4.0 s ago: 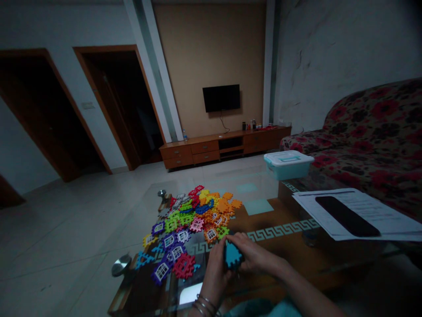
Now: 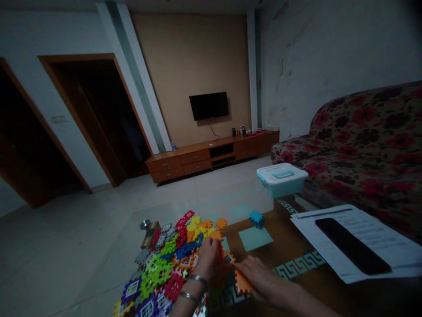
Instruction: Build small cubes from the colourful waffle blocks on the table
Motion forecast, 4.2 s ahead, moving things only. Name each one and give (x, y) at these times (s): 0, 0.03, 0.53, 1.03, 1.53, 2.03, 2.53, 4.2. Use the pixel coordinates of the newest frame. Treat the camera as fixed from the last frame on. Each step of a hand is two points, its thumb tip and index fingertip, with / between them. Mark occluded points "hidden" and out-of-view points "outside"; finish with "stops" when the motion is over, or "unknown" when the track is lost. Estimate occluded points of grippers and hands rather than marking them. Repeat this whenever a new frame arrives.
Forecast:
orange waffle block stack: (243, 282) (243, 282) (248, 280) (244, 279) (241, 277) (245, 273) (247, 274) (244, 277)
left hand: (221, 262)/(220, 247) (222, 266)/(222, 249) (244, 288)/(246, 268) (224, 253)/(226, 240) (215, 238)/(218, 230) (239, 285)/(242, 263) (248, 291)/(244, 260) (191, 239)/(191, 230)
right hand: (256, 292)/(232, 270) (256, 291)/(233, 270) (246, 241)/(235, 235) unknown

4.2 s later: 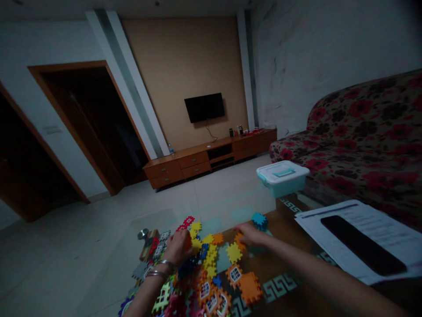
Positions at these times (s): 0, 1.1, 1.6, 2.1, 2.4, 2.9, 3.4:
orange waffle block: (240, 240) (269, 262) hidden hidden hidden hidden hidden
yellow waffle block: (234, 253) (234, 253) (234, 253) (225, 250) stops
left hand: (190, 249)/(190, 238) (247, 283)/(241, 256) (225, 242)/(223, 235) (220, 237)/(216, 232) (208, 220)/(204, 221) (260, 304)/(254, 257) (251, 300)/(236, 270)
right hand: (243, 238)/(232, 233) (272, 275)/(258, 249) (254, 281)/(242, 262) (237, 251)/(228, 246) (242, 249)/(233, 244) (262, 258)/(252, 254) (269, 283)/(260, 281)

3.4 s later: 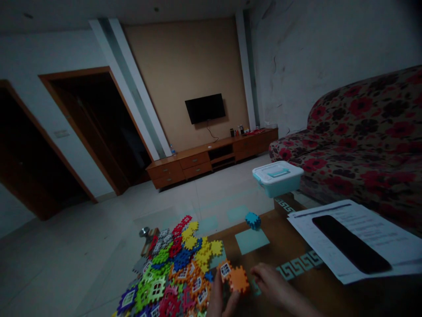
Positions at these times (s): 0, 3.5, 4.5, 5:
orange waffle block stack: (238, 280) (266, 242) stops
left hand: (237, 292)/(227, 265) outside/(178, 299) (155, 285)/(158, 275) (161, 305)/(163, 293)
right hand: (257, 278)/(249, 277) (207, 308)/(196, 288) (190, 277)/(182, 281) (207, 286)/(199, 289)

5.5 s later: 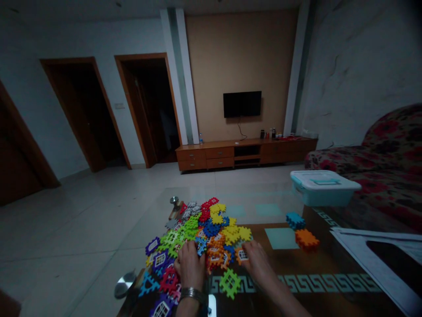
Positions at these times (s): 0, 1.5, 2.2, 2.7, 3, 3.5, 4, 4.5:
yellow waffle block stack: hidden (238, 271) (250, 273) (249, 273) (248, 272) (248, 278) (250, 282) (251, 285)
yellow waffle block: (245, 233) (245, 233) (246, 235) (249, 257) hidden hidden hidden hidden
orange window waffle block: (242, 255) (237, 247) stops
left hand: (198, 256)/(198, 248) (219, 291)/(220, 260) (240, 294)/(246, 280) (229, 273)/(229, 263) (229, 272)/(229, 265) (241, 291)/(243, 271) (245, 303)/(246, 277) (246, 307)/(246, 274)
right hand: (248, 264)/(241, 251) (249, 271)/(235, 269) (248, 242)/(246, 233) (253, 267)/(252, 257) (257, 287)/(249, 271) (271, 277)/(255, 261) (244, 238)/(241, 224) (252, 247)/(246, 234)

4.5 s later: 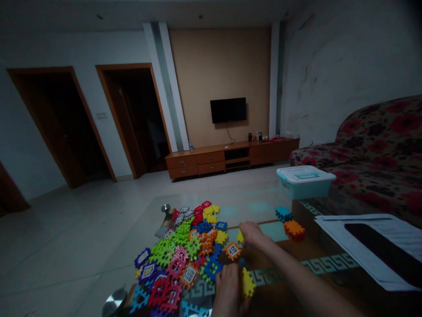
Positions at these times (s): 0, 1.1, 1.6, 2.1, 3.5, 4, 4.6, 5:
yellow waffle block stack: (247, 283) (237, 265) (239, 266) (236, 264) (240, 267) (241, 275) (243, 284) (241, 282)
left hand: (243, 305)/(242, 272) (206, 233)/(209, 226) unknown
right hand: (246, 245)/(239, 233) (232, 243)/(226, 230) (247, 276)/(231, 255) (247, 273)/(232, 255) (248, 245)/(244, 227) (244, 256)/(237, 235) (256, 264)/(241, 235) (250, 291)/(230, 265)

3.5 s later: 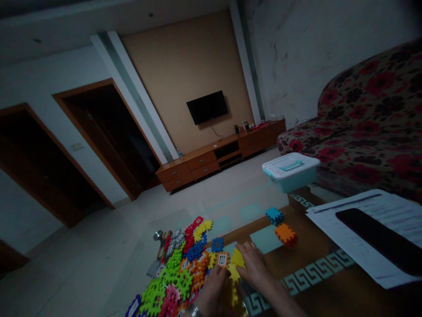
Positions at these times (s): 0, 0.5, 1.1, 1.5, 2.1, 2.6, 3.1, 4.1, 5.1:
yellow waffle block stack: (236, 298) (239, 306) (242, 316) outside outside outside outside (245, 247) (257, 224)
left hand: outside/(231, 282) (234, 312)/(238, 301) outside/(228, 287) (201, 305)/(192, 285) (201, 302)/(199, 289) (202, 312)/(205, 299) (202, 311)/(206, 298) (208, 313)/(210, 298) unknown
right hand: (241, 269)/(235, 247) (238, 284)/(229, 259) (248, 301)/(229, 264) outside/(219, 310) outside outside/(228, 308) outside/(226, 305) (250, 261)/(245, 242) (206, 234)/(207, 225)

